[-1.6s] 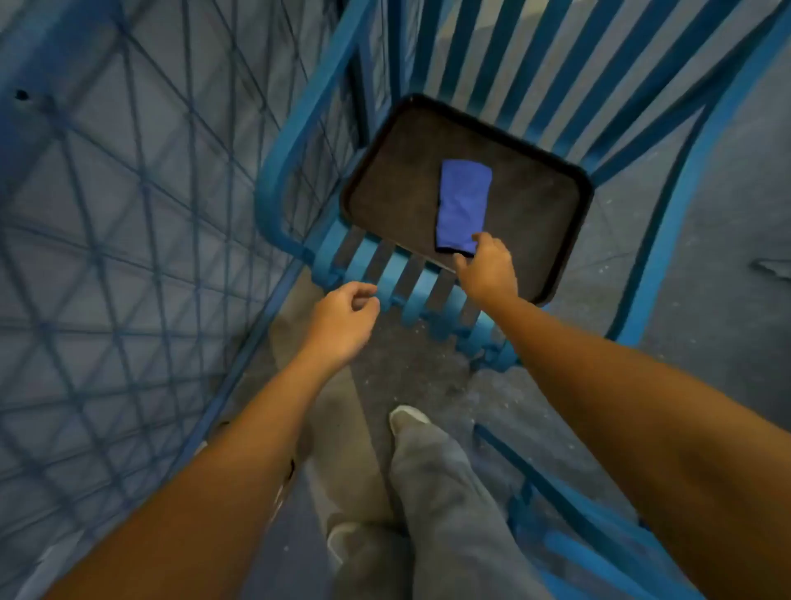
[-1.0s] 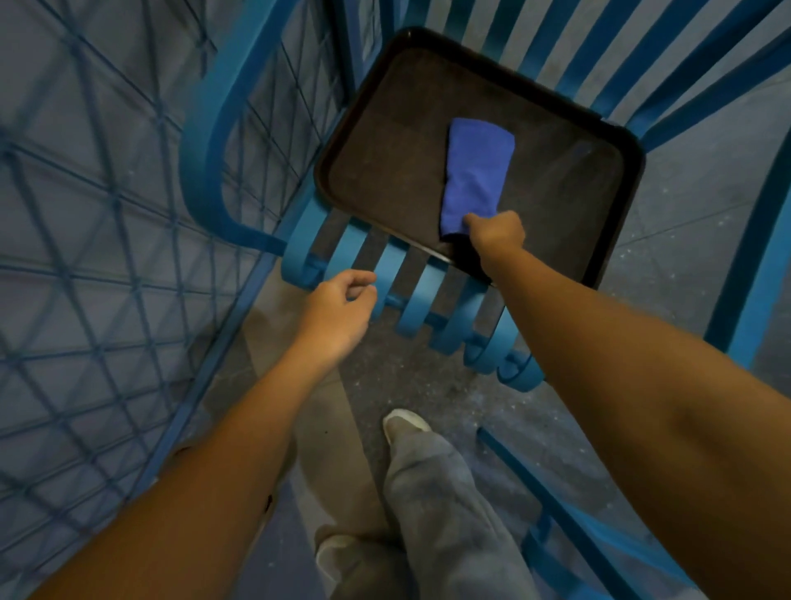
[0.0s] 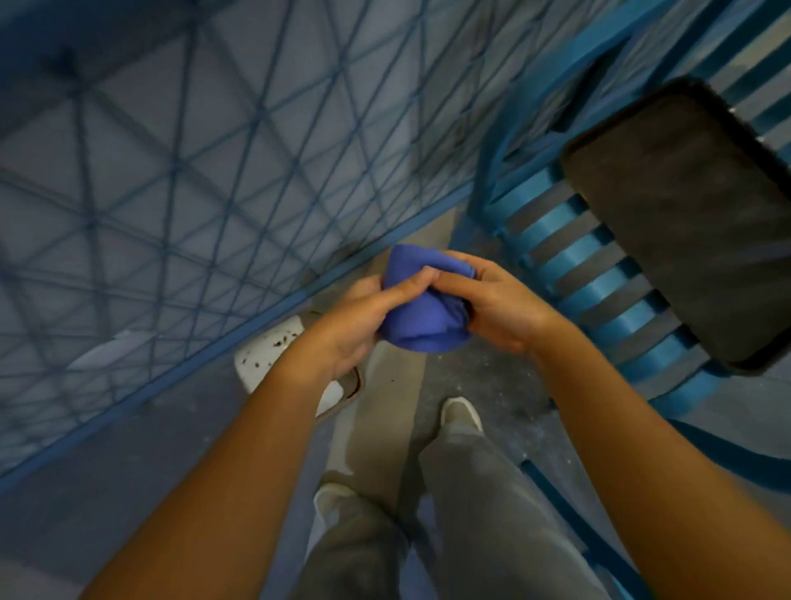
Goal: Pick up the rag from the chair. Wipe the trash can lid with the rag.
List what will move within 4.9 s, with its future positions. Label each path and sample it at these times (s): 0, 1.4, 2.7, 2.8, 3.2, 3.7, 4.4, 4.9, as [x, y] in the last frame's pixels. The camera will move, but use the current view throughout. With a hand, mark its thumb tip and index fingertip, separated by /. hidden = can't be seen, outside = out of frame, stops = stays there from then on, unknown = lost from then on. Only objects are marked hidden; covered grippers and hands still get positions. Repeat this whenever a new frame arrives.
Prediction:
blue rag: [426, 301] [355, 407] [300, 354] [300, 356] [317, 359] [319, 360] [315, 355] [322, 389]
left hand: [431, 274]/[441, 277] [295, 455]/[284, 433] [290, 411]/[225, 386] [292, 411]/[232, 383] stops
right hand: [423, 277]/[411, 269] [343, 404]/[334, 392] [307, 362]/[290, 341] [308, 363]/[291, 342] [325, 365]/[307, 342] [325, 365]/[311, 342] [316, 363]/[300, 331] [329, 394]/[311, 370]

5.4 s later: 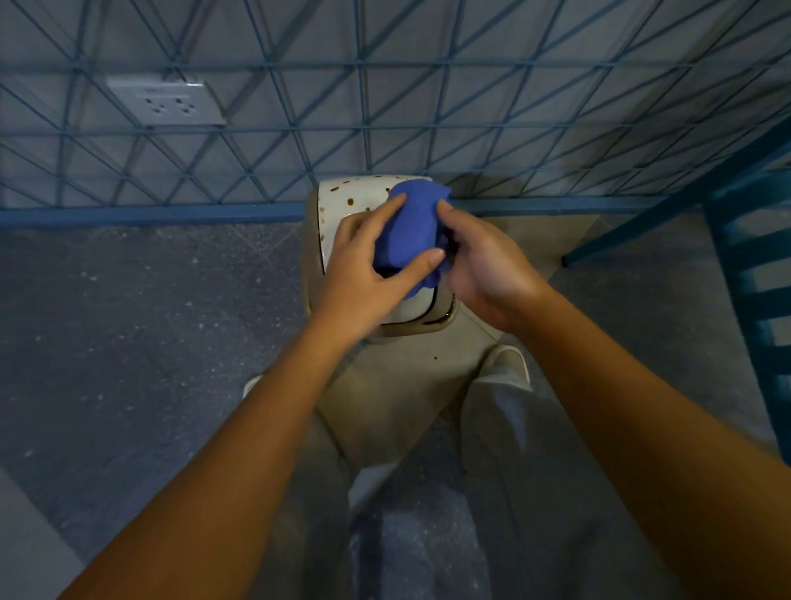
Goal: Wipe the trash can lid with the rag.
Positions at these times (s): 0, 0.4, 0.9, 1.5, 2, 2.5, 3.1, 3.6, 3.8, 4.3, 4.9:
blue rag: [413, 228] [354, 216] [382, 248] [366, 227] [365, 229] [365, 246] [399, 258] [397, 264] [391, 294] [375, 281] [367, 298]
left hand: [436, 252]/[404, 195] [356, 232]/[346, 188] [375, 292]/[382, 251] [365, 261]/[367, 218] [364, 267]/[365, 224] [363, 292]/[367, 248] [389, 306]/[402, 259] [385, 310]/[400, 266] [380, 337]/[398, 303] [366, 325]/[374, 279] [356, 340]/[367, 295]
right hand: [432, 210]/[406, 216] [449, 205]/[447, 181] [433, 229]/[432, 191] [425, 238]/[429, 194] stops

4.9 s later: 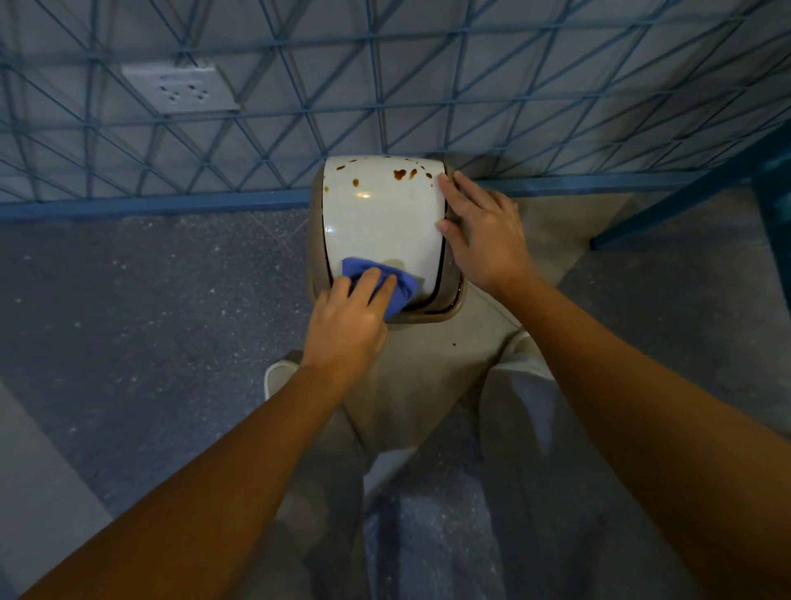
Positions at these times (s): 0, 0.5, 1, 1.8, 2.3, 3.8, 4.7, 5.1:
blue rag: [381, 283] [433, 220] [506, 235] [469, 254] [468, 195] [467, 250] [472, 249] [473, 253]
left hand: [369, 326]/[380, 281] [436, 210]/[411, 180] [459, 243]/[457, 164] [449, 255]/[455, 162] stops
right hand: [442, 220]/[443, 171] [456, 163]/[427, 173] [502, 219]/[501, 203] [472, 253]/[466, 245] [469, 215]/[459, 196] [464, 241]/[456, 250] [468, 261]/[467, 244] [466, 267]/[463, 252]

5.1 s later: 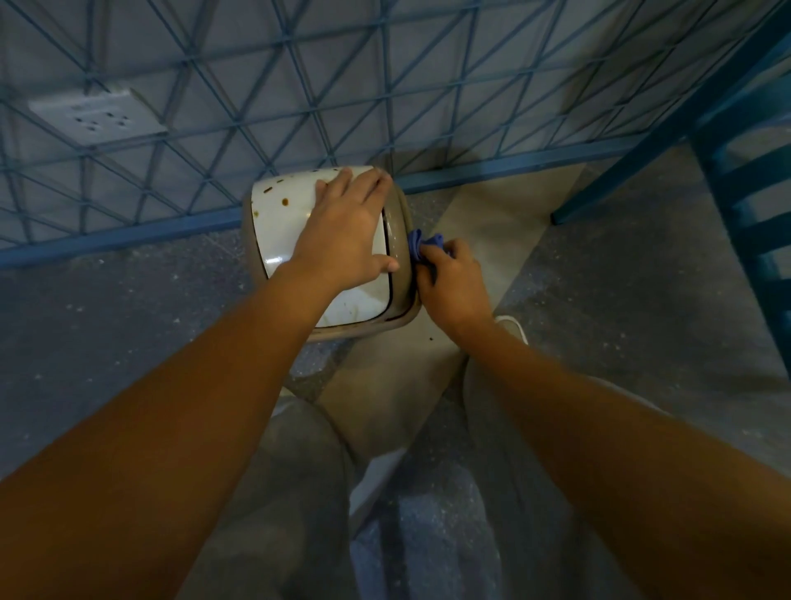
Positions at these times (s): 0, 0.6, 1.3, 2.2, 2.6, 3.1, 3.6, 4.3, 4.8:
blue rag: [426, 247] [445, 243] [358, 172] [338, 178] [358, 179] [293, 186] [278, 198] [263, 230] [220, 256]
left hand: [398, 259]/[386, 163] [432, 226]/[398, 182] [368, 193]/[351, 142] [345, 185]/[335, 172] [362, 184]/[351, 167] [295, 189]/[286, 186] [283, 210]/[274, 196] [259, 220]/[250, 204] [188, 237]/[193, 233]
right hand: [420, 263]/[416, 248] [445, 222]/[447, 220] [345, 236]/[367, 186] [350, 243]/[378, 178] [350, 240]/[381, 181] [349, 243]/[383, 179] [351, 245]/[383, 180] [351, 246]/[384, 181] [287, 230]/[304, 146]

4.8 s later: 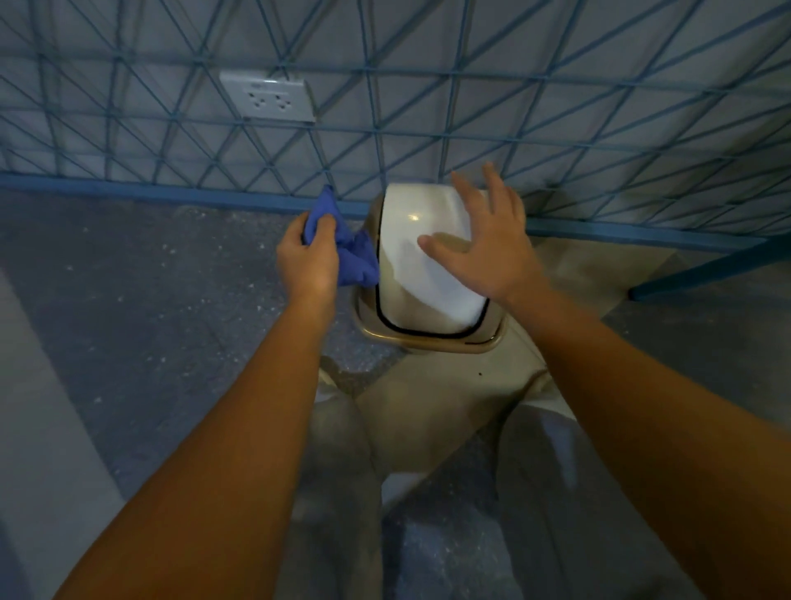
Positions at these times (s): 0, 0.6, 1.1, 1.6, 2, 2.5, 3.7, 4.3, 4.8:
blue rag: [345, 242] [370, 251] [367, 274] [370, 280] [390, 253] [517, 278] [408, 333] [438, 344] [398, 325]
left hand: [327, 218]/[328, 216] [367, 242]/[366, 227] [362, 259]/[367, 251] [363, 263]/[372, 273] [373, 219]/[379, 216] [432, 207]/[430, 186] [443, 245]/[438, 186] [444, 252]/[436, 192] [445, 253]/[437, 193]
right hand: [420, 236]/[456, 168] [434, 279]/[451, 190] [432, 279]/[450, 191] [431, 279]/[449, 190] [422, 241]/[452, 184] [509, 273]/[498, 276] [425, 351]/[421, 329] [441, 363]/[446, 343] [391, 339]/[397, 309]

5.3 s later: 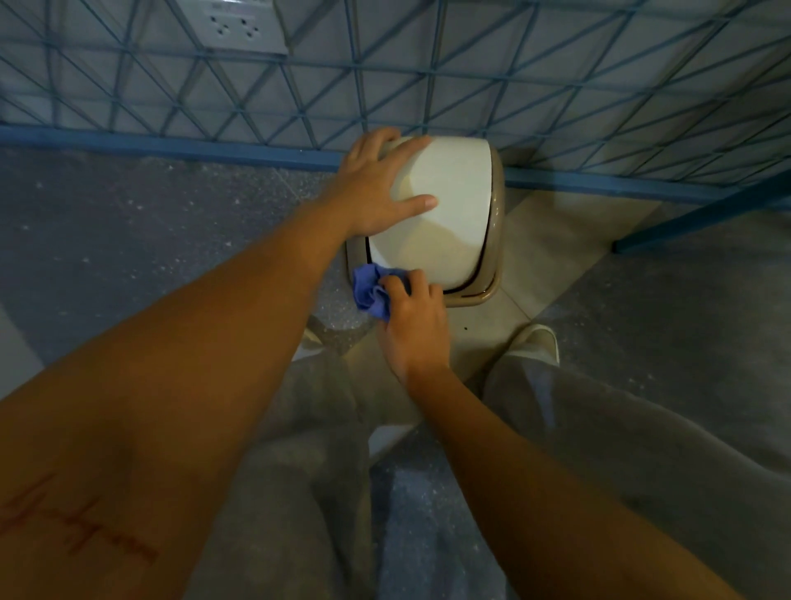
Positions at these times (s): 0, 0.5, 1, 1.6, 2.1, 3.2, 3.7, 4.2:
blue rag: [377, 289] [527, 305] [502, 294] [504, 298] [470, 311] [467, 305] [476, 279] [481, 269]
left hand: [432, 196]/[423, 131] [473, 212]/[459, 129] [502, 237]/[512, 159] [503, 235]/[509, 160] [504, 236]/[510, 160] [463, 254]/[469, 136] [464, 244]/[462, 132] [464, 242]/[462, 130]
right hand: [384, 323]/[388, 295] [532, 280]/[531, 284] [499, 282]/[488, 277] [504, 313]/[503, 284] [484, 324]/[477, 297] [472, 277]/[465, 283] [476, 254]/[478, 249] [478, 243]/[483, 234]

